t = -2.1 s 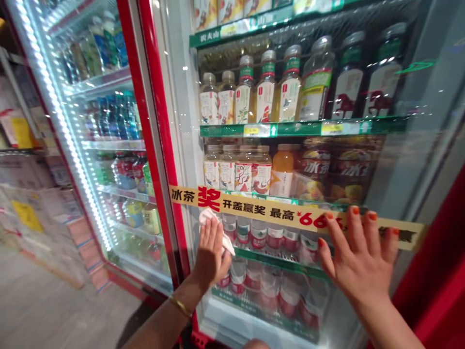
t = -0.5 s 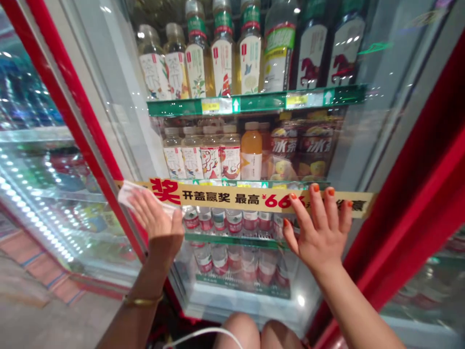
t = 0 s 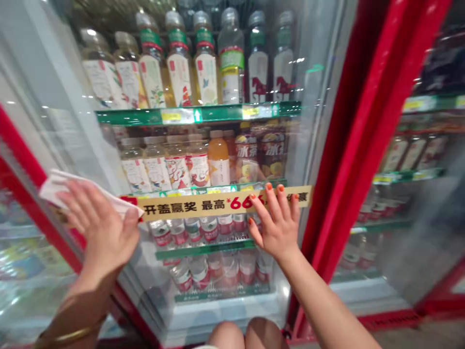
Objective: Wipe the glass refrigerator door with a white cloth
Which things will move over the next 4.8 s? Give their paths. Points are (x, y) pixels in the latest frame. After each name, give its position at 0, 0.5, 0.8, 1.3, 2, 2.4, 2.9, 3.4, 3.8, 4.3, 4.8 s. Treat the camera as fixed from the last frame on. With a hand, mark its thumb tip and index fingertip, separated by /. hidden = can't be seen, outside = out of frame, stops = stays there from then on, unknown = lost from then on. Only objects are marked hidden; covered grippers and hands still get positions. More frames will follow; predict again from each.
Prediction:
white cloth: (87, 199) (92, 200) (136, 247) (126, 252) (126, 208) (111, 206) (113, 208) (98, 196) (111, 194) (119, 214) (151, 213)
left hand: (149, 225)/(97, 199) (162, 220)/(110, 194) (167, 247)/(135, 227) (165, 250)/(135, 230) (173, 230)/(129, 204) (167, 226)/(121, 200) (170, 226)/(109, 198) (148, 215)/(101, 180) (110, 182)/(69, 162) (148, 211)/(106, 184) (169, 210)/(138, 185)

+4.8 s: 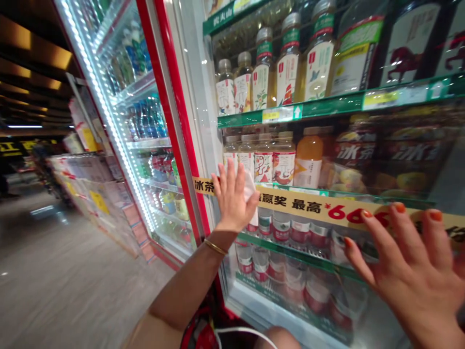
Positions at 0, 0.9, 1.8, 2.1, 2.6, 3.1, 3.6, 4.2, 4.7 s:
white cloth: (243, 192) (235, 211) (221, 215) (313, 247) (274, 192) (211, 187) (314, 238) (367, 131) outside
left hand: (255, 194)/(239, 167) (254, 217)/(242, 195) (234, 214)/(218, 193) (311, 251)/(319, 229) (296, 203)/(265, 167) (221, 183)/(204, 159) (313, 248)/(330, 225) (425, 140)/(390, 65) (320, 149)/(351, 78)
right hand: (346, 239)/(367, 214) (356, 259)/(375, 242) (356, 260)/(373, 242) (357, 262)/(373, 244) (356, 262)/(372, 244) (356, 262)/(373, 245) (361, 262)/(395, 251) (373, 268)/(391, 250) (405, 148)/outside

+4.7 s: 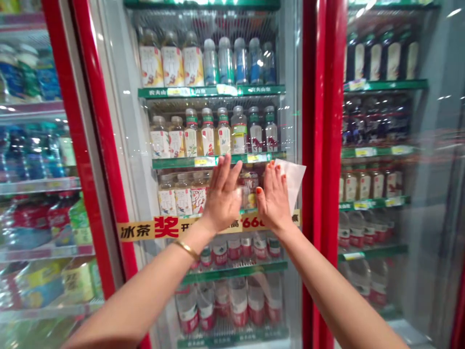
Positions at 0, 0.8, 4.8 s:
white cloth: (286, 184) (223, 189) (282, 236)
left hand: (232, 188)/(233, 161) (192, 178)/(181, 151) unknown
right hand: (264, 185)/(275, 161) (211, 210)/(195, 187) (265, 247)/(279, 225)

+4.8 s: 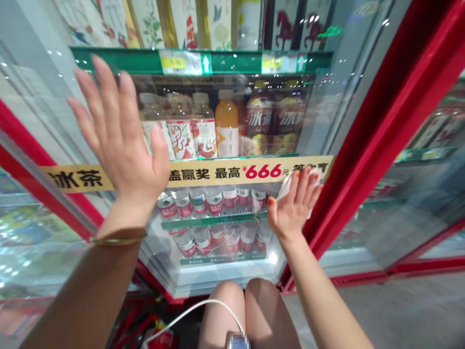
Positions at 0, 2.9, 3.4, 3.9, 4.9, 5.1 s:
white cloth: (294, 190) hidden hidden (276, 185) (259, 165) (187, 212)

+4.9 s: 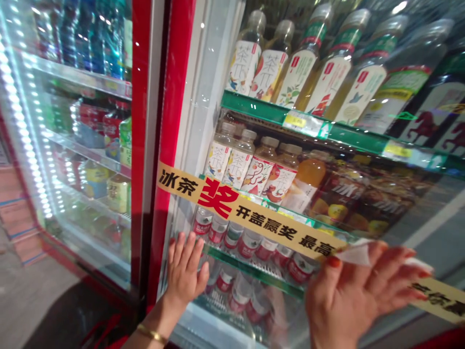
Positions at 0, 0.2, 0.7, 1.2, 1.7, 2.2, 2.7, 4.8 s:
white cloth: (371, 260) (243, 257) (265, 270) (293, 279) (276, 274) (273, 263) (311, 262) (201, 218)
left hand: (201, 261)/(200, 244) (199, 261)/(200, 244) (199, 259)/(201, 244) (200, 258)/(200, 244) (198, 257)/(200, 244) (200, 263)/(200, 245) (196, 262)/(199, 248) (237, 289)/(228, 240)
right hand: (310, 262)/(351, 247) (226, 260)/(226, 235) (249, 268)/(263, 250) (273, 277)/(294, 261) (255, 277)/(262, 254) (243, 262)/(260, 240) (277, 256)/(307, 239) (315, 307)/(342, 296)

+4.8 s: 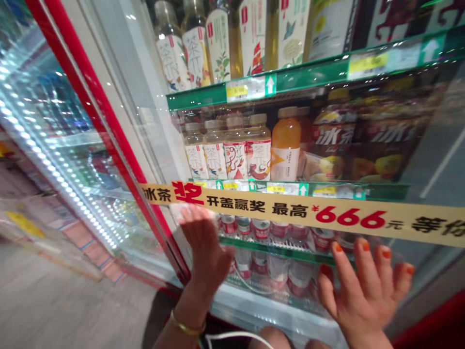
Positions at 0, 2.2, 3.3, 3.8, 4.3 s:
white cloth: (193, 217) (196, 233) (169, 142) (268, 263) (171, 196)
left hand: (247, 268)/(222, 229) (222, 240)/(214, 218) (210, 169)/(180, 116) (273, 278)/(281, 260) (197, 211)/(181, 185)
right hand: (320, 267)/(335, 250) (333, 271)/(373, 264) (331, 272)/(363, 264) (332, 274)/(362, 265) (336, 277)/(367, 268)

